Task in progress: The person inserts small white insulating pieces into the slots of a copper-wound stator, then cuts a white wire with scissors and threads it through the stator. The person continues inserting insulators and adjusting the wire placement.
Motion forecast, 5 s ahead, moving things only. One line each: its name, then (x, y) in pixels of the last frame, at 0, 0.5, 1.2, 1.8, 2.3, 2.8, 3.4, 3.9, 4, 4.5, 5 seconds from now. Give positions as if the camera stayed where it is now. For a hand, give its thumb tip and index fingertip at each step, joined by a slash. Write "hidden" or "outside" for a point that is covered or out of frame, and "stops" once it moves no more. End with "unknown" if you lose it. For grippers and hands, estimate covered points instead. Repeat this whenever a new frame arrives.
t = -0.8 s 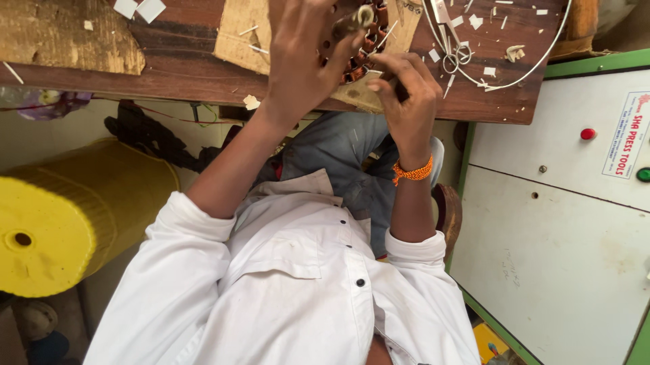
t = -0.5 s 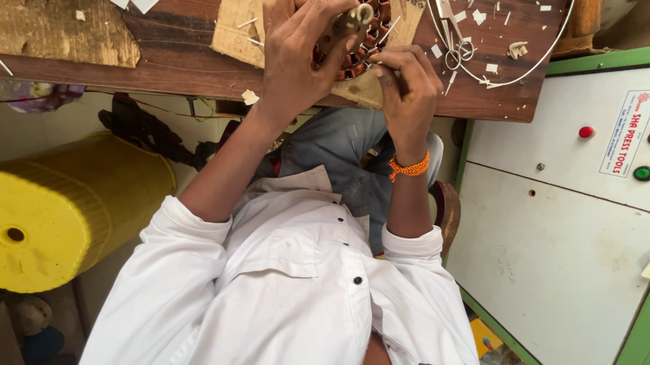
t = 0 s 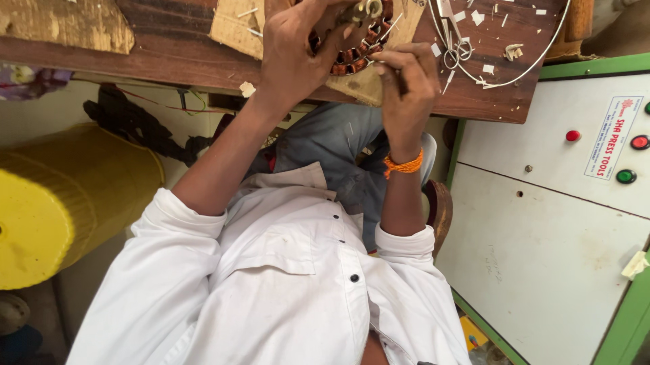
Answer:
small white insulating strip: (373, 63) (373, 58) (374, 61) (385, 51) (386, 61) (395, 49) hidden hidden hidden (380, 62) hidden
left hand: (349, 25)/outside (354, 22)/outside (353, 21)/outside (355, 28)/outside (356, 23)/outside (376, 70)/(378, 30) (394, 51)/(404, 35) (382, 27)/(393, 14) (382, 27)/(393, 12) (357, 11)/(359, 11) (340, 19)/outside
right hand: (375, 60)/(376, 52) (376, 62)/(375, 47) (376, 57)/(377, 52) (386, 59)/(390, 57) (381, 69)/(398, 45) (391, 50)/(398, 38) (391, 53)/(397, 36) (381, 36)/(388, 33) (381, 33)/(388, 32) (384, 61)/(385, 56) (388, 61)/(404, 35)

